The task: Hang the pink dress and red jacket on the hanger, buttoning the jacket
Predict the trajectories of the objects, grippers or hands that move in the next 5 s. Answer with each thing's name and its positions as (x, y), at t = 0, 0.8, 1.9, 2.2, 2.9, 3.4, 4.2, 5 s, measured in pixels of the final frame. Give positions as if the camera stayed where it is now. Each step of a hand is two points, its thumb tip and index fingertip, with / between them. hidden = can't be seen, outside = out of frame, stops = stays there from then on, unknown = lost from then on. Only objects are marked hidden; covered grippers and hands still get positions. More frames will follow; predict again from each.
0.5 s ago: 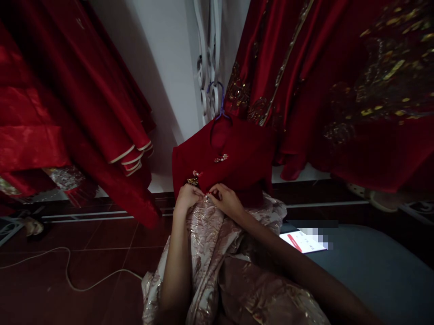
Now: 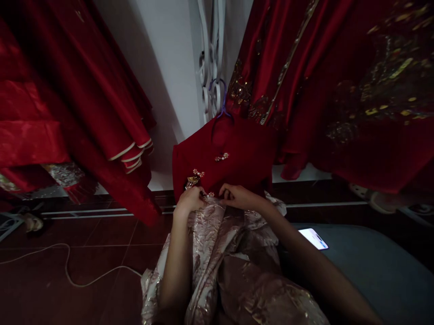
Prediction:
red jacket: (225, 159) (224, 160) (224, 159) (224, 159) (224, 160) (226, 159) (229, 165) (232, 165)
left hand: (207, 207)/(206, 198) (205, 197)/(204, 195) (207, 197)/(203, 196) (208, 198)/(203, 197) (210, 198)/(205, 192) (205, 175)/(206, 173) (219, 161)/(219, 163) (229, 160)/(229, 158)
right hand: (221, 202)/(221, 196) (212, 195)/(212, 193) (211, 196)/(212, 195) (211, 197)/(212, 196) (211, 197)/(214, 195) (229, 204)/(229, 201) (258, 212)/(256, 208) (265, 205)/(254, 202)

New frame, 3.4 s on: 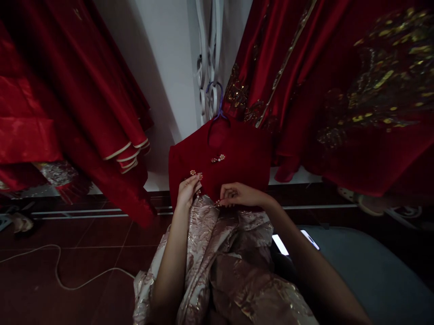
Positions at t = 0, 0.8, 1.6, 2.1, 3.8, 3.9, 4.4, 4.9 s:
red jacket: (221, 162) (224, 167) (226, 167) (229, 167) (178, 196) stops
pink brocade dress: (218, 260) (218, 260) (218, 260) (218, 260) (217, 244) stops
purple hanger: (220, 115) (220, 115) (220, 115) (220, 115) (222, 125) stops
left hand: (201, 177)/(201, 175) (214, 163)/(214, 165) (224, 162)/(224, 160) (224, 159)/(226, 159) (185, 161)/(181, 144) (186, 154)/(185, 141) (180, 149)/(180, 153) (209, 163)/(209, 164)
right hand: (223, 206)/(223, 203) (251, 213)/(249, 210) (257, 207)/(247, 204) (220, 138)/(217, 135) (277, 134)/(273, 133) (276, 136)/(272, 134) (280, 143)/(281, 139) (264, 160)/(263, 159)

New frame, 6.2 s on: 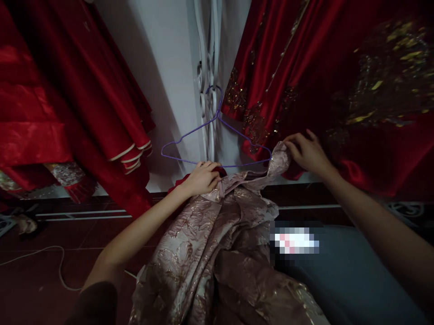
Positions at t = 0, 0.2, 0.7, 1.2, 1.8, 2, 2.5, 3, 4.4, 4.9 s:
red jacket: (182, 183) (182, 183) (182, 183) (182, 183) (182, 183) (182, 183) (182, 183) (182, 183) (189, 162) (189, 158)
left hand: (220, 180)/(218, 180) (220, 180)/(218, 180) (240, 176)/(239, 178) (172, 164)/(174, 166) (174, 155)/(174, 158) (171, 161)/(172, 164) (177, 151)/(178, 153) (176, 170)/(177, 171) (202, 129)/(202, 136) (198, 128)/(201, 134)
right hand: (287, 145)/(283, 143) (288, 145)/(285, 143) (264, 130)/(260, 129) (263, 126)/(261, 128) (262, 125)/(261, 128) (262, 126)/(261, 128) (260, 127)/(261, 130) (255, 131)/(256, 135) (219, 146)/(213, 147) (217, 152)/(216, 154)

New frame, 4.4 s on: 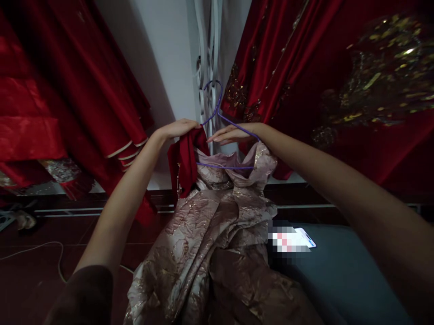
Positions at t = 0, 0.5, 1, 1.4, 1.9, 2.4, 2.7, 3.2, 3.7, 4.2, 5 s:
red jacket: (185, 160) (184, 156) (211, 145) (211, 145) (217, 149) (219, 155) (220, 159) stops
left hand: (200, 127)/(200, 134) (195, 125)/(199, 132) (196, 136)/(195, 142) (193, 142)/(193, 139) (198, 146)/(198, 139) (207, 156)/(206, 150) (217, 173)/(216, 164) (215, 168)/(212, 166) (218, 171)/(219, 168) (219, 171)/(220, 170) (213, 174)/(216, 177)
right hand: (217, 144)/(211, 145) (214, 150)/(213, 152) (240, 131)/(240, 125) (288, 132)/(285, 123) (241, 138)/(248, 140) (216, 165)/(223, 165) (221, 171)/(223, 162) (222, 171)/(222, 165) (222, 167)/(220, 163) (222, 169)/(220, 161) (232, 186)/(230, 168)

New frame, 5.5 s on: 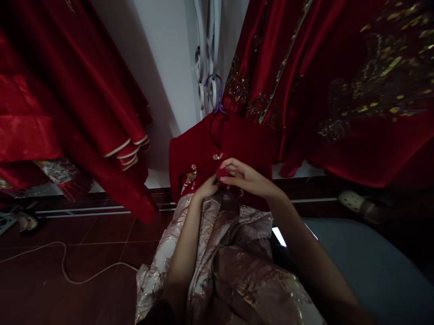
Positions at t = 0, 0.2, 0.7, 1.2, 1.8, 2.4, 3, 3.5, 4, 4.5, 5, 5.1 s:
left hand: (224, 184)/(227, 180) (215, 187)/(218, 188) (192, 172)/(194, 170) (193, 171)/(194, 170) (197, 172)/(197, 170) (197, 173)/(196, 170) (199, 186)/(196, 183) (205, 197)/(208, 188) (208, 192)/(209, 183) (207, 188)/(209, 186) stops
right hand: (225, 179)/(223, 171) (217, 176)/(214, 169) (204, 177)/(204, 172) (204, 176)/(201, 173) (202, 172)/(199, 171) (203, 171)/(198, 168) (227, 189)/(224, 186) (224, 192)/(227, 188) (214, 185)/(214, 182) stops

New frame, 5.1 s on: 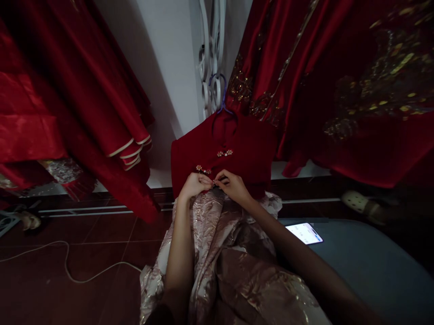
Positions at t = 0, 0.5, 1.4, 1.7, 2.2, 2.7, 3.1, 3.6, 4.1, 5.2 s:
left hand: (213, 187)/(213, 184) (212, 186)/(213, 184) (213, 189)/(213, 184) (214, 189)/(213, 182) (215, 188)/(213, 185) (213, 186)/(212, 184) (214, 183)/(211, 181) (202, 168)/(202, 167) (204, 169)/(203, 168) (230, 155)/(230, 149)
right hand: (217, 182)/(216, 181) (217, 182)/(216, 181) (228, 192)/(223, 187) (221, 189)/(220, 185) (220, 186)/(220, 185) (218, 186)/(219, 184) (218, 185)/(220, 183) (222, 194)/(224, 191) (222, 198)/(223, 194) (264, 192)/(262, 191)

